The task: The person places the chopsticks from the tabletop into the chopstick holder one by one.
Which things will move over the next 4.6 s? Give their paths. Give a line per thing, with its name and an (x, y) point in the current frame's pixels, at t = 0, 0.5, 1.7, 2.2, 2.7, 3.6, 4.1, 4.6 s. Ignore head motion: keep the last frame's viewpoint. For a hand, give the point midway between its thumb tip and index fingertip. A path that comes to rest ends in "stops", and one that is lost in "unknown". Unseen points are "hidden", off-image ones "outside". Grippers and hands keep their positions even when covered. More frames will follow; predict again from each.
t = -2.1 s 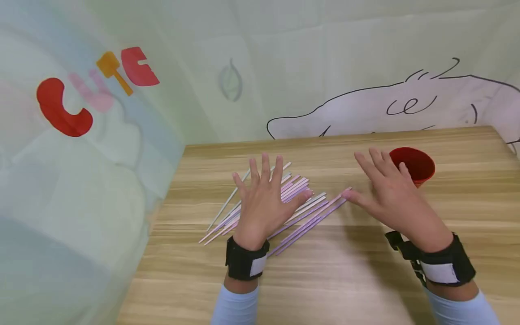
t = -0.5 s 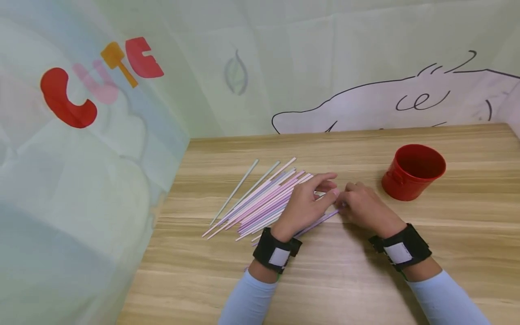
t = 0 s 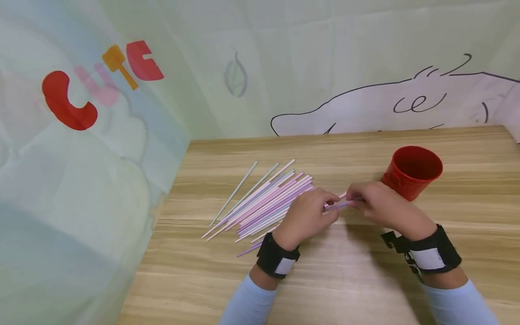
purple chopstick: (325, 209) (354, 186) (491, 145) (487, 151) (466, 156) (457, 156) (458, 159) (460, 159)
purple chopstick: (277, 235) (277, 235) (277, 235) (277, 235) (280, 236) (292, 230) (301, 224) (321, 216)
pink chopstick: (309, 216) (320, 211) (321, 209) stops
left hand: (329, 205) (336, 193) (322, 200) (310, 214) (308, 216) (318, 207) (324, 194) (313, 176)
right hand: (337, 205) (358, 177) (505, 127) (484, 136) (460, 145) (454, 151) (454, 163) (415, 155)

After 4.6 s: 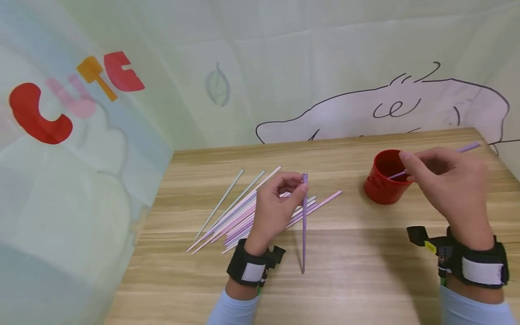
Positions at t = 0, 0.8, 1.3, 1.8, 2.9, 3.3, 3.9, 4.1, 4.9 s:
purple chopstick: (305, 223) (324, 207) (341, 190) (407, 151) (444, 141) (436, 149) (433, 157) stops
purple chopstick: hidden hidden (277, 230) (277, 230) (277, 231) (279, 236) (279, 240) (283, 236) (299, 223)
left hand: (296, 183) (292, 176) (306, 183) (308, 188) (296, 213) (291, 217) (295, 215) (298, 211) (302, 192)
right hand: (393, 158) (310, 204) (330, 191) (391, 154) (429, 138) (425, 147) (420, 159) (415, 157) (361, 167)

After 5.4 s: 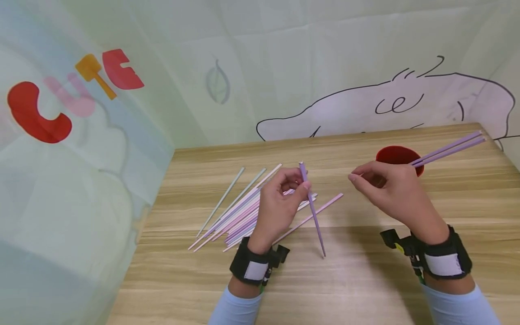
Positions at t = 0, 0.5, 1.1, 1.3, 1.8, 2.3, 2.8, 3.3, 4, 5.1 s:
purple chopstick: (313, 209) (324, 198) (338, 187) (367, 164) (436, 135) (467, 129) (456, 141) (446, 157) (441, 158) (440, 158)
pink chopstick: (308, 218) (308, 218) (308, 218) (308, 218) (308, 218) (308, 218) (308, 218) (308, 218) (313, 219) (324, 202)
left hand: (298, 180) (298, 181) (306, 182) (309, 183) (315, 192) (310, 205) (308, 209) (304, 214) (298, 218) (312, 201)
right hand: (341, 179) (322, 196) (325, 190) (353, 170) (411, 139) (442, 131) (436, 145) (426, 161) (419, 163) (367, 169)

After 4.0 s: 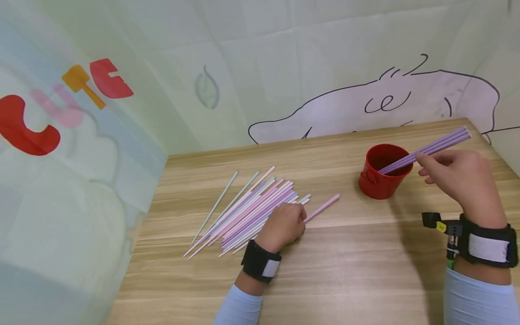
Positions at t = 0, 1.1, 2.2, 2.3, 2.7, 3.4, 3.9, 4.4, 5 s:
pink chopstick: (305, 221) (314, 204) (327, 195) (334, 187) (364, 165) (423, 144) (444, 139) (453, 139) (457, 137)
left hand: (292, 219) (305, 202) (314, 197) (313, 196) (303, 192) (288, 201) (282, 210) (279, 211) (275, 212)
right hand: (408, 160) (357, 168) (328, 183) (333, 179) (358, 163) (414, 138) (441, 128) (459, 124) (452, 129)

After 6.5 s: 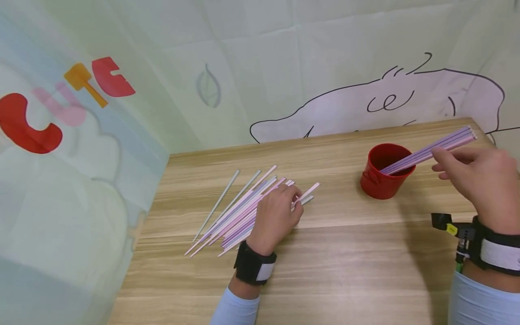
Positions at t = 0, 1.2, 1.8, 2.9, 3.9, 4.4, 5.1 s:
pale pink chopstick: (284, 214) (309, 199) (315, 193) (341, 169) (406, 129) (439, 122) (445, 126)
left hand: (288, 199) (294, 185) (288, 182) (298, 185) (296, 198) (291, 204) (285, 209)
right hand: (426, 155) (368, 160) (316, 195) (332, 180) (384, 148) (410, 138) (417, 137)

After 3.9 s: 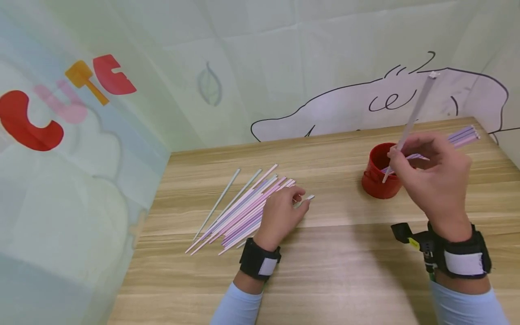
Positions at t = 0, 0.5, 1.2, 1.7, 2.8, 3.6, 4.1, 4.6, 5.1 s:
pale pink chopstick: (409, 128) (442, 122) (448, 126) (457, 127) (436, 154) stops
light blue chopstick: (277, 222) (277, 222) (277, 222) (277, 222) (277, 222) (281, 225) (287, 218) (290, 213) (298, 206)
left hand: (296, 197) (291, 203) (286, 208) (287, 208) (286, 208) (285, 208) (289, 202) (292, 198) (297, 193)
right hand: (386, 148) (413, 138) (419, 137) (425, 140) (434, 145) (451, 135) (420, 138) (397, 144) (380, 150)

